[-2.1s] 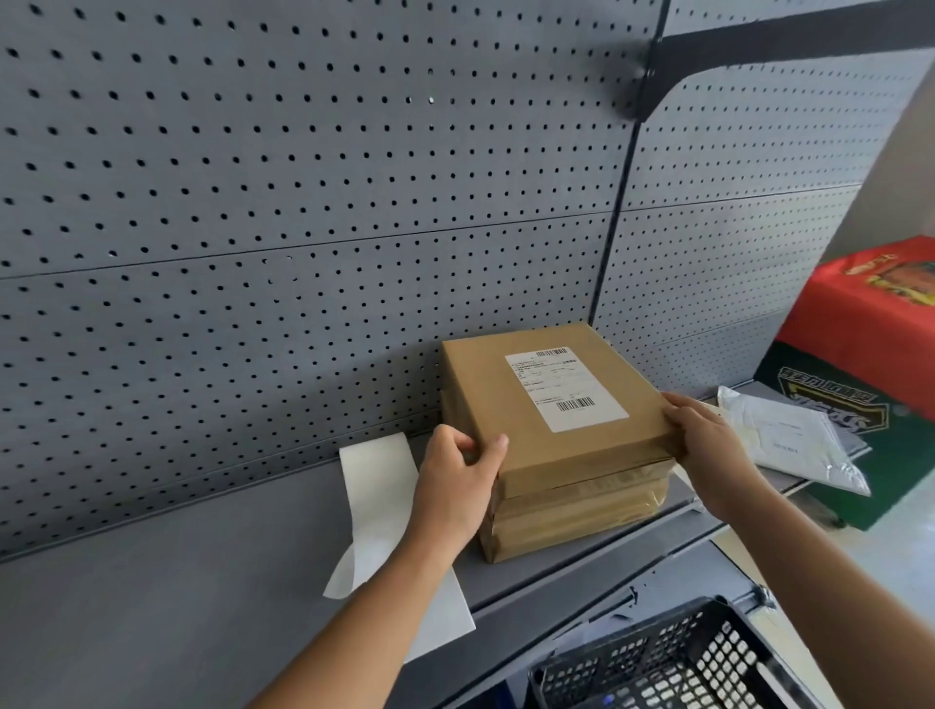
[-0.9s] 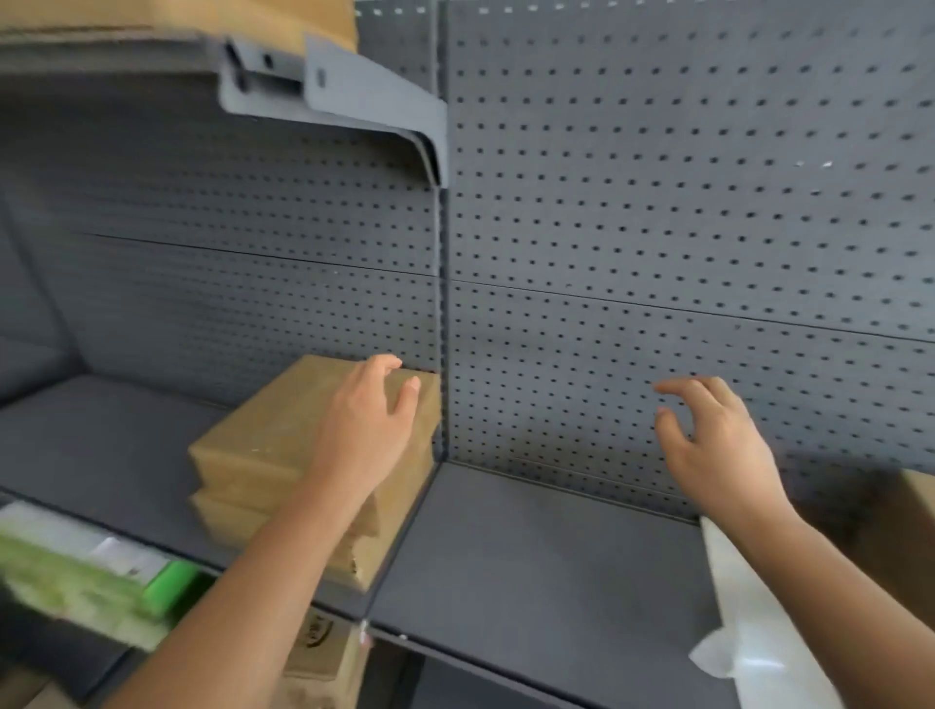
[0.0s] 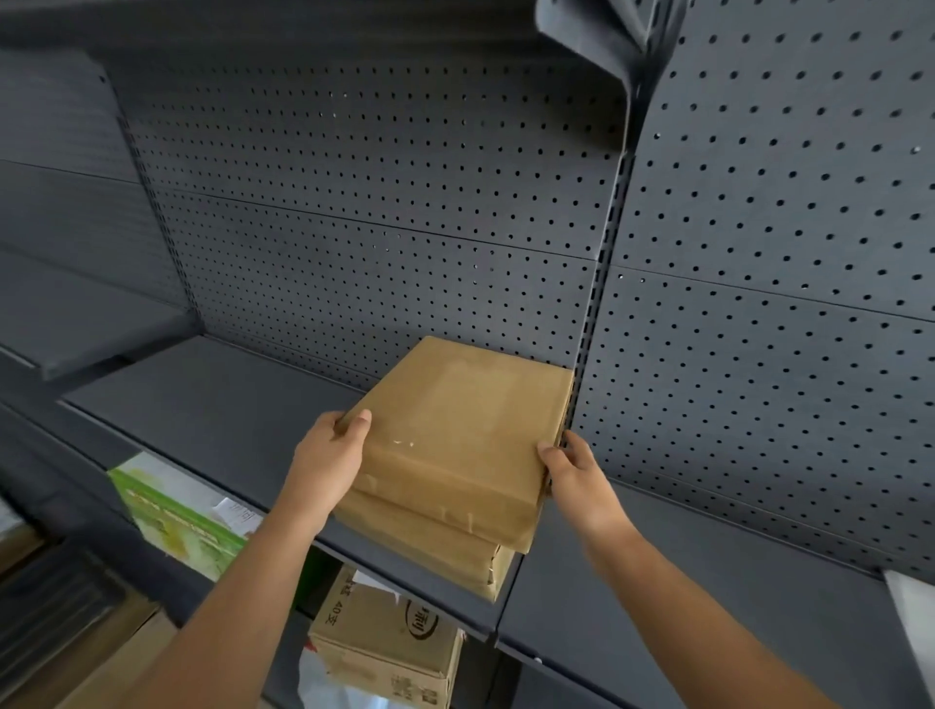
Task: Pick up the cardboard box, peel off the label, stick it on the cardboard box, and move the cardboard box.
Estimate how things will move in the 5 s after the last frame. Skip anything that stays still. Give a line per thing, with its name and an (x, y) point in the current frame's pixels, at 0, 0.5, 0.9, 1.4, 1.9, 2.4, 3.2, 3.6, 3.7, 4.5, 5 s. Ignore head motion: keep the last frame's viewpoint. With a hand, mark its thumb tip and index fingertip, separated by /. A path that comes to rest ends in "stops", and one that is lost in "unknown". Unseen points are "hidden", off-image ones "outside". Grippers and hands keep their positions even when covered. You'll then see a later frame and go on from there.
brown cardboard box: (456, 431) (579, 460) (750, 547) (747, 598) (763, 609) stops
white label backing strip: (917, 621) (917, 621) (917, 621) (917, 621) (917, 621) (917, 621) (917, 621) outside outside outside outside
left hand: (363, 409)/(357, 423) (485, 422)/(471, 446) (663, 507)/(638, 467) (658, 555)/(633, 518) (652, 548)/(616, 509) (883, 585)/(850, 525) outside outside outside outside outside
right hand: (544, 440)/(556, 429) (711, 485)/(704, 462) outside/(924, 570) (898, 655)/(886, 623) (928, 664)/(911, 631) outside outside outside outside outside outside

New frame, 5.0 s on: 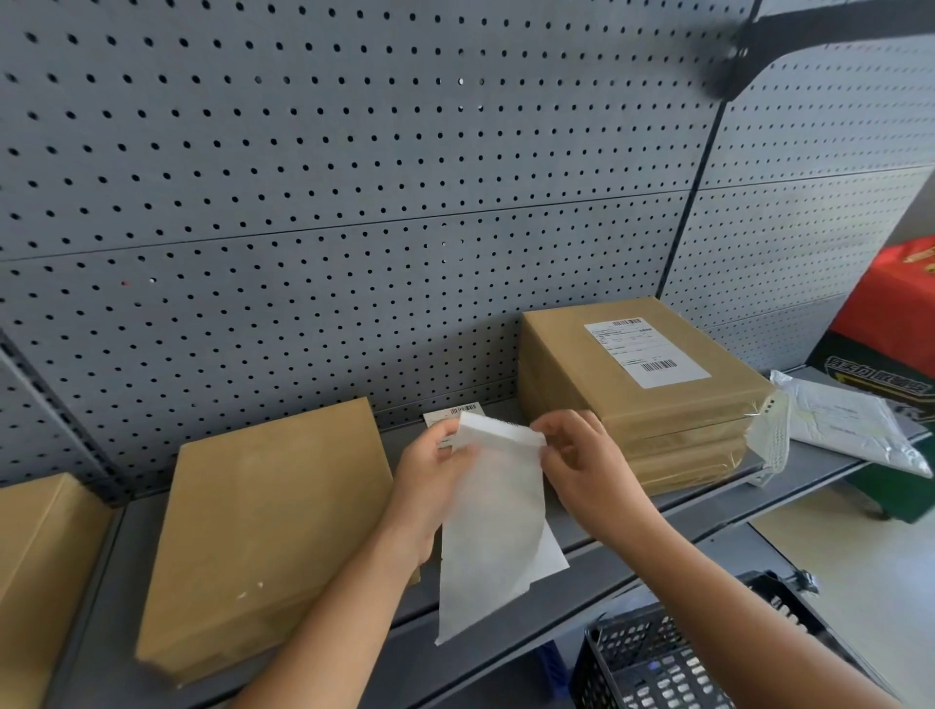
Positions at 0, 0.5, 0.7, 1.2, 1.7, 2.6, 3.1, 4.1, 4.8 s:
white label backing strip: (494, 519) (475, 542) (478, 542) (497, 542) (508, 534) (522, 544) (525, 520) (515, 521) (517, 533)
white shipping label: hidden hidden hidden hidden (489, 427) (494, 421) (491, 411) (505, 394) (505, 365)
left hand: (474, 449)/(481, 426) (482, 443)/(497, 457) (485, 450)/(496, 462) (482, 450)/(498, 464) (480, 473)/(486, 469) (490, 449)/(489, 461) (496, 435)/(498, 434) (491, 463)/(498, 448) (480, 433)/(490, 436)
right hand: (543, 448)/(528, 429) (492, 451)/(491, 452) (497, 448)/(494, 455) (492, 445)/(490, 449) (512, 421)/(510, 427) (525, 425)/(525, 440) (514, 408)/(511, 411) (536, 386)/(520, 393) (537, 355)/(525, 365)

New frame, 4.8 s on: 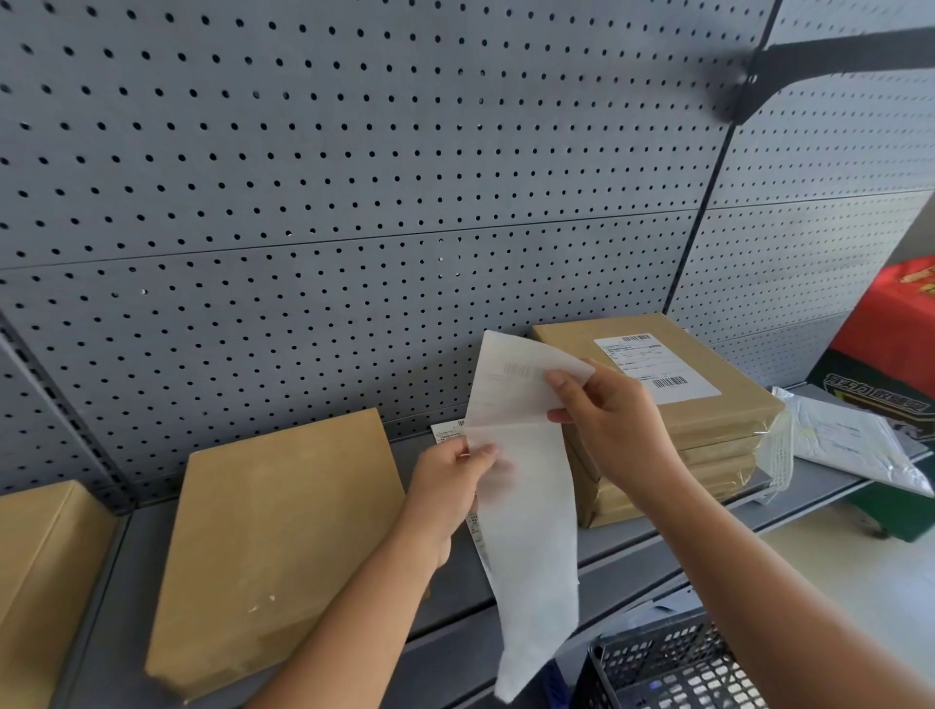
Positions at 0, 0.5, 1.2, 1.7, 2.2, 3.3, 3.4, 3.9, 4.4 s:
white label backing strip: (529, 548) (516, 558) (514, 506) stops
white shipping label: (523, 380) (526, 350) (420, 434) (336, 480) (289, 502) (297, 511) stops
left hand: (495, 447)/(504, 450) (499, 465)/(494, 481) (385, 422)/(406, 431) (290, 456)/(309, 463) (234, 499)/(257, 498) (253, 505)/(228, 485) (255, 503)/(225, 482) (269, 483)/(266, 442) (244, 494)/(233, 454)
right hand: (556, 371)/(542, 380) (564, 350)/(548, 358) (455, 473)/(442, 446) (380, 459)/(362, 463) (325, 476)/(319, 502) (328, 484)/(333, 471) (327, 485)/(335, 471) (298, 484)/(290, 462) (304, 477)/(309, 446)

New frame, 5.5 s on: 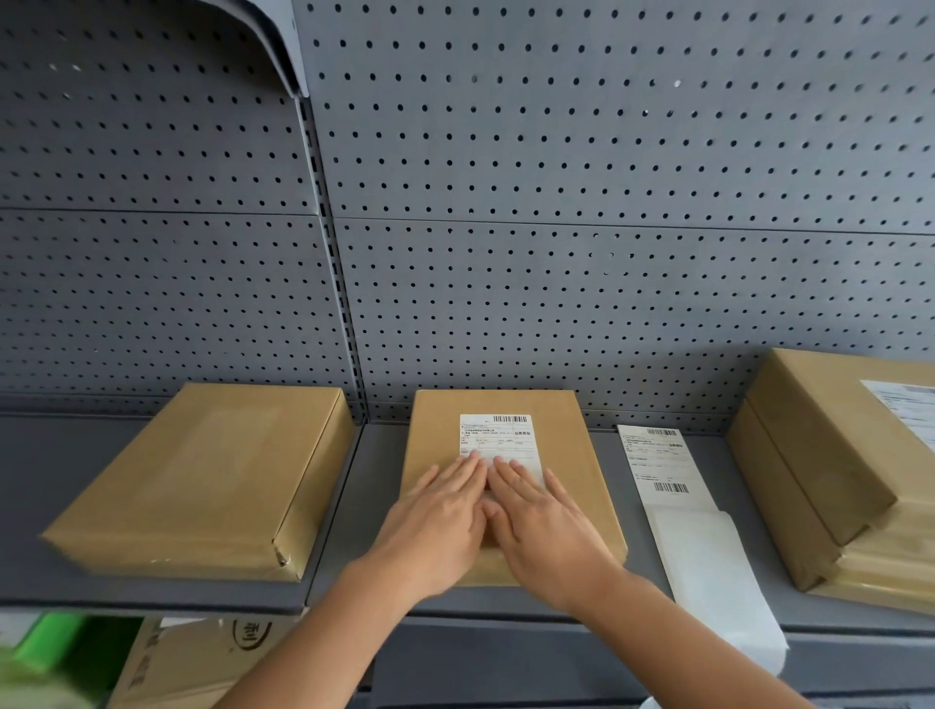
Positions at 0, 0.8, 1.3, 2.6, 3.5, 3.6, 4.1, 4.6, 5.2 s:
brown cardboard box: (504, 479) (498, 484) (548, 434) outside outside stops
brown cardboard box: (216, 477) (216, 477) (216, 477) (216, 477) (216, 477) (216, 477) (216, 477) (204, 485) (283, 476)
white shipping label: (500, 456) (500, 464) (557, 413) outside outside stops
left hand: (485, 495)/(486, 446) (416, 501)/(391, 478) (466, 446)/(477, 432) outside/(921, 408) (583, 314)/(556, 304) (497, 322)/(475, 311) (133, 423)/(127, 418) (71, 509)/(56, 508) (158, 485)/(145, 512)
right hand: (494, 505)/(485, 458) (568, 517)/(600, 471) (667, 468)/(662, 450) outside (877, 327)/(872, 304) (775, 324)/(774, 299) (412, 370)/(416, 348) (287, 458)/(307, 427) (368, 446)/(380, 432)

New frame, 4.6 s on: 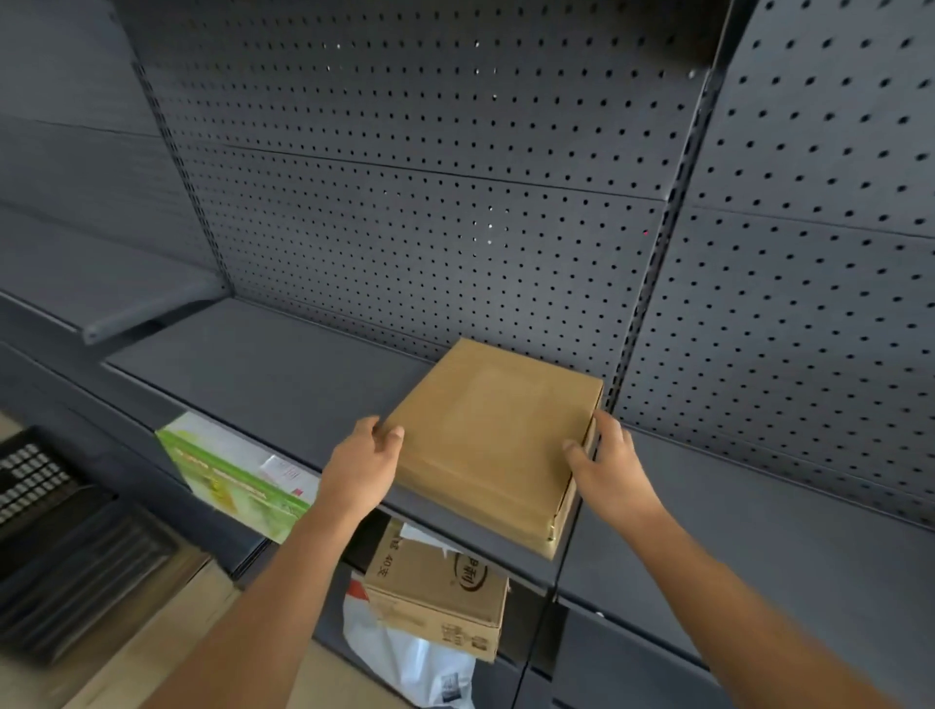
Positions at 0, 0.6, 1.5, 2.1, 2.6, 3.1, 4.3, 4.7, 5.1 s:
brown cardboard box: (489, 439) (571, 458) (898, 580) (894, 583) (886, 586) stops
left hand: (396, 424)/(377, 417) (471, 430)/(453, 449) (777, 531)/(732, 507) (773, 529)/(711, 491) outside outside outside outside outside
right hand: (569, 441)/(584, 414) (657, 456)/(658, 443) outside outside outside outside outside outside outside

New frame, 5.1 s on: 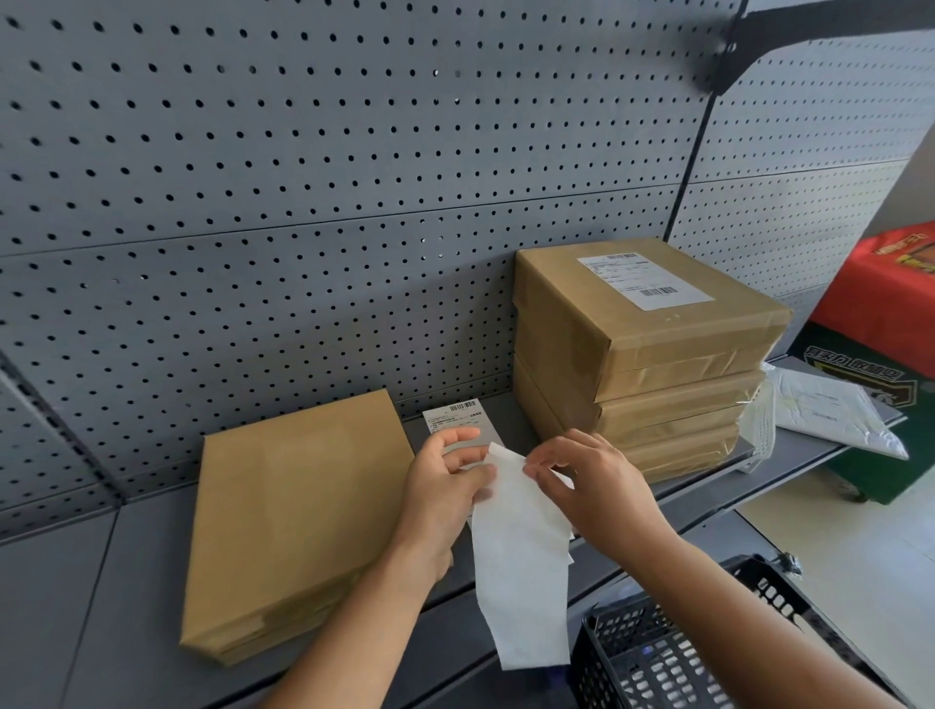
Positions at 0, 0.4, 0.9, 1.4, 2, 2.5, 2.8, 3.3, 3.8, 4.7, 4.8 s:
white label backing strip: (522, 553) (524, 561) (523, 562) (528, 564) (529, 556) (520, 556) (522, 552) (517, 550) (516, 549) (502, 550) (502, 550)
white shipping label: hidden hidden hidden hidden hidden (531, 419) (520, 406) (515, 425) (517, 386) (515, 374) (523, 372)
left hand: (491, 467)/(481, 434) (499, 468)/(486, 435) (502, 474)/(488, 440) (505, 491)/(499, 443) (507, 433)/(486, 413) (514, 463)/(493, 423) (508, 433)/(489, 420) (497, 427)/(481, 406) (515, 461)/(493, 429) (496, 462)/(477, 421) (494, 470)/(476, 427)
right hand: (526, 466)/(525, 465) (534, 457)/(528, 462) (526, 457)/(524, 458) (532, 435)/(528, 440) (518, 434)/(519, 437) (556, 408)/(552, 414) (545, 394)/(544, 401) (543, 426)/(539, 425) (552, 379)/(560, 403) (557, 362)/(551, 380) (558, 355)/(552, 372)

